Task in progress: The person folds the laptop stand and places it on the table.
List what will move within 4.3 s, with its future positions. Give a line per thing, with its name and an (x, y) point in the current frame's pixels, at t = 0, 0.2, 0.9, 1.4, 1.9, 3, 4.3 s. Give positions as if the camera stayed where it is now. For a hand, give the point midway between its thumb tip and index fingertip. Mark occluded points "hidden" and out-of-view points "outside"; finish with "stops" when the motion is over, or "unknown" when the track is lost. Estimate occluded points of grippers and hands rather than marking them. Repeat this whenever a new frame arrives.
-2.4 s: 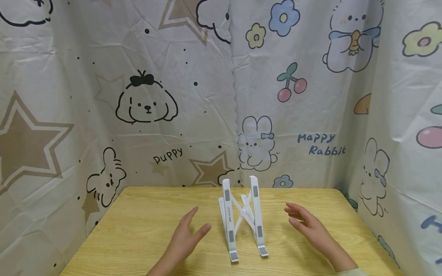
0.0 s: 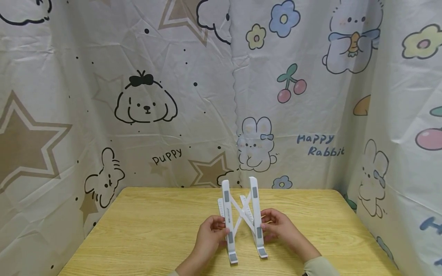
right hand: (257, 217) (257, 217) (258, 220) (256, 222) (251, 222) (243, 220) (243, 218)

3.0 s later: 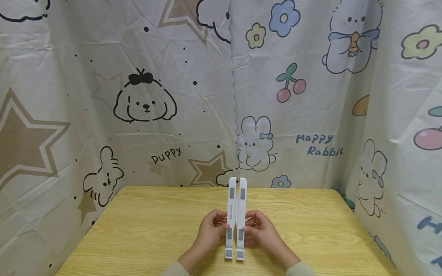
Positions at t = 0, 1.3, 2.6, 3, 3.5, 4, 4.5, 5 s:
white folding laptop stand: (236, 219) (236, 218) (237, 216) (240, 217) (241, 217) (246, 217) stops
left hand: (229, 218) (231, 220) (232, 241) (232, 235) stops
right hand: (242, 220) (242, 217) (239, 180) (244, 182) (245, 182) (252, 183) (252, 184) (259, 189)

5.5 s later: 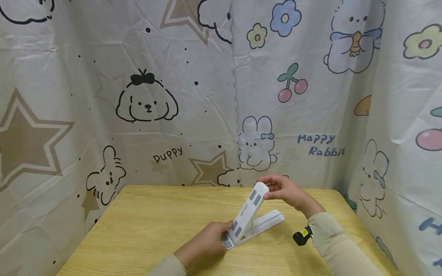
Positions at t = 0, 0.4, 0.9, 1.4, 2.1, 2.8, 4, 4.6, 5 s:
left hand: (229, 234) (226, 229) (223, 228) (230, 226) (253, 196) (258, 191) stops
right hand: (259, 188) (259, 190) (255, 190) (256, 188) (272, 191) (275, 207) (272, 219) (278, 220) (278, 224)

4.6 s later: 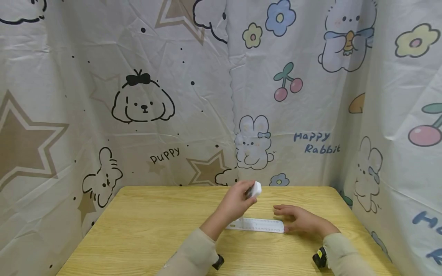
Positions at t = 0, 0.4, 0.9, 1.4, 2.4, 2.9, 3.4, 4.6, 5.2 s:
white folding laptop stand: (246, 220) (246, 220) (246, 218) (246, 218) (244, 216) (244, 218) (242, 217) (237, 218) (237, 217)
left hand: (255, 188) (255, 189) (253, 188) (253, 188) (252, 187) (250, 188) (248, 189) (241, 190) (239, 189)
right hand: (276, 218) (276, 221) (275, 227) (273, 229) (268, 235) (267, 232) (261, 237) (243, 242) (244, 237)

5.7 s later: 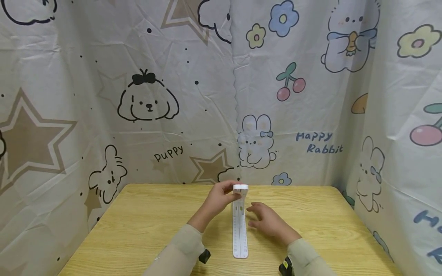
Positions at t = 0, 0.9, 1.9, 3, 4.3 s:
white folding laptop stand: (240, 215) (240, 216) (240, 218) (239, 225) (239, 226)
left hand: (241, 188) (233, 207) (235, 216) (234, 218) (234, 207)
right hand: (247, 213) (242, 209) (243, 214) (241, 216) (239, 205)

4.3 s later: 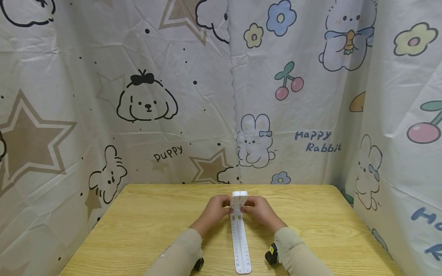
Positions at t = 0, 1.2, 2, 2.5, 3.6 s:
white folding laptop stand: (238, 225) (240, 228) (240, 231) (239, 233) (239, 236)
left hand: (234, 206) (234, 209) (235, 217) (235, 221) (234, 223)
right hand: (238, 204) (240, 208) (240, 215) (240, 218) (240, 221)

